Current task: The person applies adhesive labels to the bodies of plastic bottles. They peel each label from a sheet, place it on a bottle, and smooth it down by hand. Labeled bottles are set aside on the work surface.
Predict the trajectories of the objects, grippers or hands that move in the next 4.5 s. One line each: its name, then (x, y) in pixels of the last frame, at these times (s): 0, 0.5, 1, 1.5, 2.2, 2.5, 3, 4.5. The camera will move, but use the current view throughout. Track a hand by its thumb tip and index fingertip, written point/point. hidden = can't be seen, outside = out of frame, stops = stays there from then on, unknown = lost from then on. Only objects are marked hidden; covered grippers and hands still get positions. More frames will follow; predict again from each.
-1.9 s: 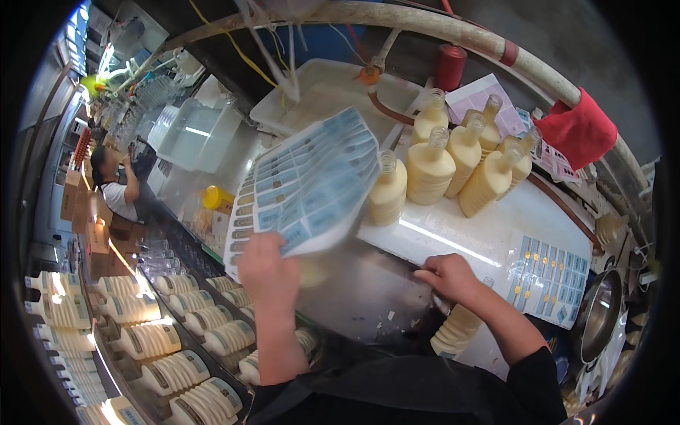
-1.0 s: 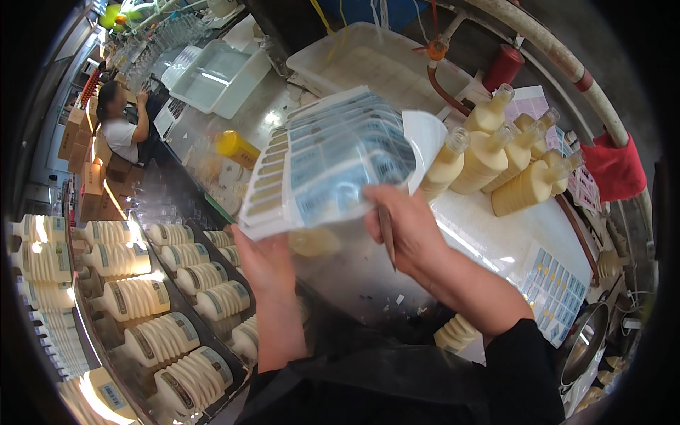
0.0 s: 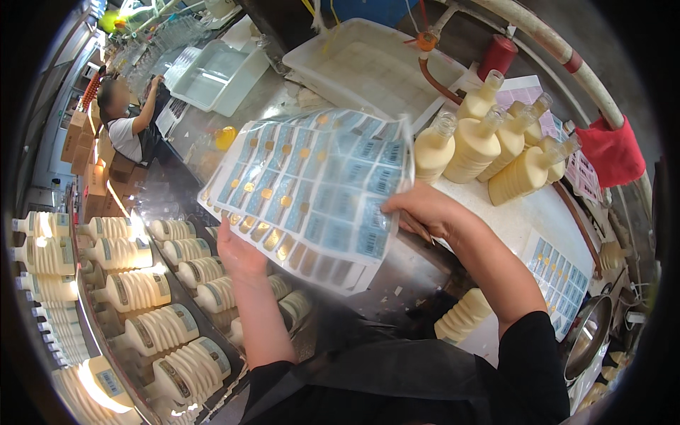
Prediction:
full sheet of blue barcode labels: (317, 181) (319, 180) (326, 181) (334, 191) (306, 179) (303, 185) (293, 181) (280, 263)
sheet of gold and blue strip labels: (282, 244) (293, 249) (306, 255) (303, 242) (309, 199) (303, 206) (301, 204) (345, 254)
brown scraper: (416, 226) (429, 255) (428, 260) (421, 279) hidden hidden hidden (390, 265)
left hand: (222, 217)/(237, 193) (253, 243)/(259, 222) (355, 286)/(343, 252) (356, 257)/(347, 231) (360, 220)/(364, 210) (360, 233)/(362, 220) (361, 237)/(355, 220) (395, 253)/(305, 225)
right hand: (383, 205)/(378, 203) (404, 226)/(395, 225) (403, 231)/(393, 227) (397, 247)/(416, 217) (392, 214)/(391, 203) (386, 234)/(385, 222) (391, 210)/(392, 204) (389, 256)/(385, 260)

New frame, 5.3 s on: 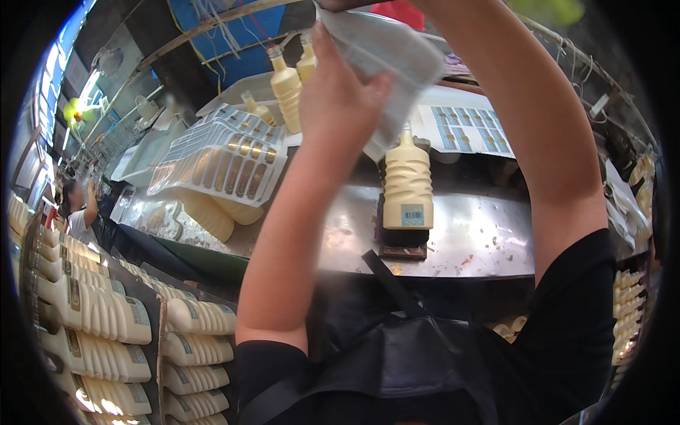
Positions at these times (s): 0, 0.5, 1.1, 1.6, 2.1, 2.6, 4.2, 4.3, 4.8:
full sheet of blue barcode labels: (391, 69) (382, 80) (323, 101) (246, 82) (320, 73) (359, 58) (465, 138) stops
partly used sheet of blue labels: (470, 131) (470, 131) (470, 131) (470, 131) (470, 131) (470, 131) (516, 73) (521, 71) (548, 81)
brown scraper: (348, 10) outside (399, 45) (478, 179) hidden hidden (491, 122) (497, 121) (517, 112)
left hand: (387, 78)/(314, 25) (347, 41)/(349, 10) (280, 56)/(290, 48) (216, 58)/(229, 53) (270, 1)/(296, 8) (347, 7)/outside (426, 93)/(394, 98) (426, 97)/(393, 102) (402, 114)/(398, 114)
right hand: outside outside (359, 11)/(355, 17) (460, 150)/(459, 143) (470, 161)/(475, 150) (453, 147)/(453, 145) (494, 84)/(493, 83) (502, 81)/(499, 80) (526, 74)/(528, 81)

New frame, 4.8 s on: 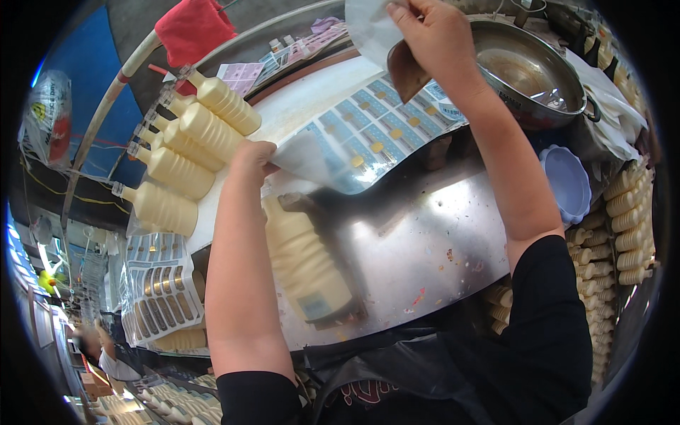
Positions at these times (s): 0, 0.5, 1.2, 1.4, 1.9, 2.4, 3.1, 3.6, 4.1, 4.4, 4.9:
full sheet of blue barcode labels: (361, 136) (326, 114) (373, 66) (416, 107) (406, 89) (387, 118) hidden hidden hidden hidden hidden
sheet of gold and blue strip labels: (161, 287) (161, 287) (161, 287) (161, 287) (161, 287) (161, 287) (161, 287) (161, 287) (161, 287) (161, 287) (144, 310)
partly used sheet of blue labels: (372, 32) (430, 43) (455, 36) (447, 44) (459, 38) outside (386, 103) (380, 114) stops
brown scraper: (407, 72) (469, 18) (497, 16) (491, 20) (442, 37) (380, 67) (357, 100) (348, 113) (344, 110) (350, 104) (242, 265)
left hand: (275, 147)/(274, 145) (224, 111)/(236, 78) (349, 13)/(365, 18) (401, 75)/(412, 79) (430, 75)/(451, 65) (277, 59)/(309, 70) (286, 129)/(284, 124) (240, 162)/(242, 150) (228, 310)/(226, 298) (193, 332)/(193, 332) (170, 318)/(165, 310)
right hand: (391, 3)/(402, 11) outside outside outside outside outside/(354, 0) (312, 161)/(311, 155) (320, 98)/(321, 83) (320, 95)/(327, 92) (325, 95)/(329, 89) (197, 268)/(217, 265)

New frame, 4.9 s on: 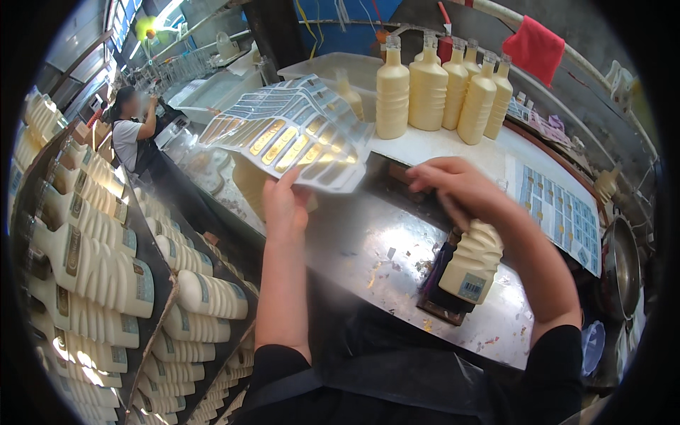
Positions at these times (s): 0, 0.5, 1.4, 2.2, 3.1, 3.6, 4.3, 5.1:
sheet of gold and blue strip labels: (292, 133) (287, 120) (446, 166) (541, 323) (518, 315) (509, 313) (512, 301) (514, 307)
brown scraper: (455, 210) (405, 146) (626, 248) hidden (508, 372) (541, 311) (545, 314) (549, 317)
left hand: (294, 167)/(290, 156) (296, 129)/(301, 119) (335, 132)/(346, 106) (508, 305)/(516, 290) (492, 290)/(500, 274) (486, 292)/(495, 277) (486, 279)/(495, 264) (484, 308)/(504, 273)
right hand: (421, 172)/(418, 185) (383, 116)/(389, 126) (611, 188)/(577, 117) (582, 362)/(592, 338) (526, 347)/(524, 335) (556, 287)/(559, 277) (573, 276)/(573, 274) (565, 287)/(568, 274)

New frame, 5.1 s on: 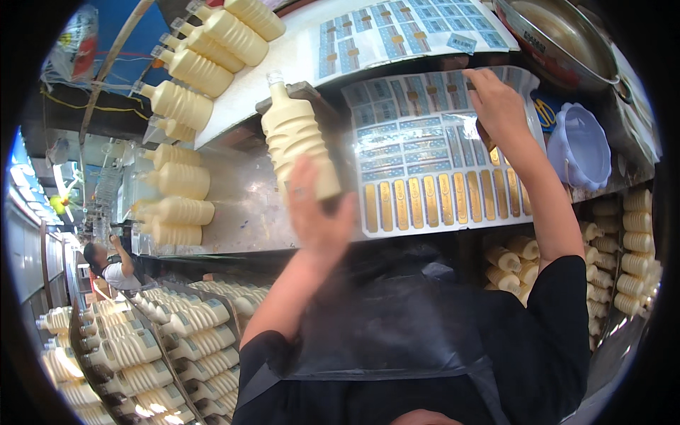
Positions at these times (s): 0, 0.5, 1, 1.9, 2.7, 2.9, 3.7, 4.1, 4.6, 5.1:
brown scraper: (486, 135) (386, 228) (368, 228) (364, 235) (359, 226) (356, 218) (360, 222) (358, 227) (360, 233) (358, 233)
left hand: (351, 195)/(309, 159) (280, 192)/(279, 166) (302, 183)/(285, 165) (297, 181)/(286, 166) (306, 183)/(287, 166) (307, 177)/(288, 162) (298, 178)/(286, 163) (305, 177)/(285, 164) stops
right hand: (476, 90)/(467, 73) (352, 179)/(354, 157) (328, 186)/(344, 164) (325, 193)/(345, 163) (320, 180)/(344, 139) (320, 170)/(345, 141) (324, 178)/(344, 142) (324, 184)/(344, 144) (329, 189)/(346, 143) (325, 184)/(347, 146)

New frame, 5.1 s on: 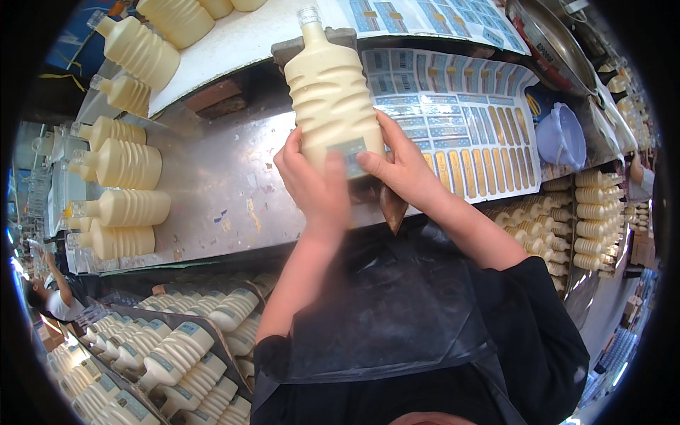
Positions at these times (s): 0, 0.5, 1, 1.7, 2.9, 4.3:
brown scraper: (393, 210) (392, 210) (424, 184) (393, 196) stops
left hand: (332, 151)/(297, 130) (334, 145)/(296, 127) (289, 156)/(293, 141) (337, 168)/(304, 144) (326, 156)/(302, 137) (345, 169)/(327, 146)
right hand: (358, 154)/(368, 112) (356, 158)/(367, 110) (403, 128)/(392, 130) (370, 143)/(369, 135) (362, 154)/(370, 113) (371, 146)/(368, 140)

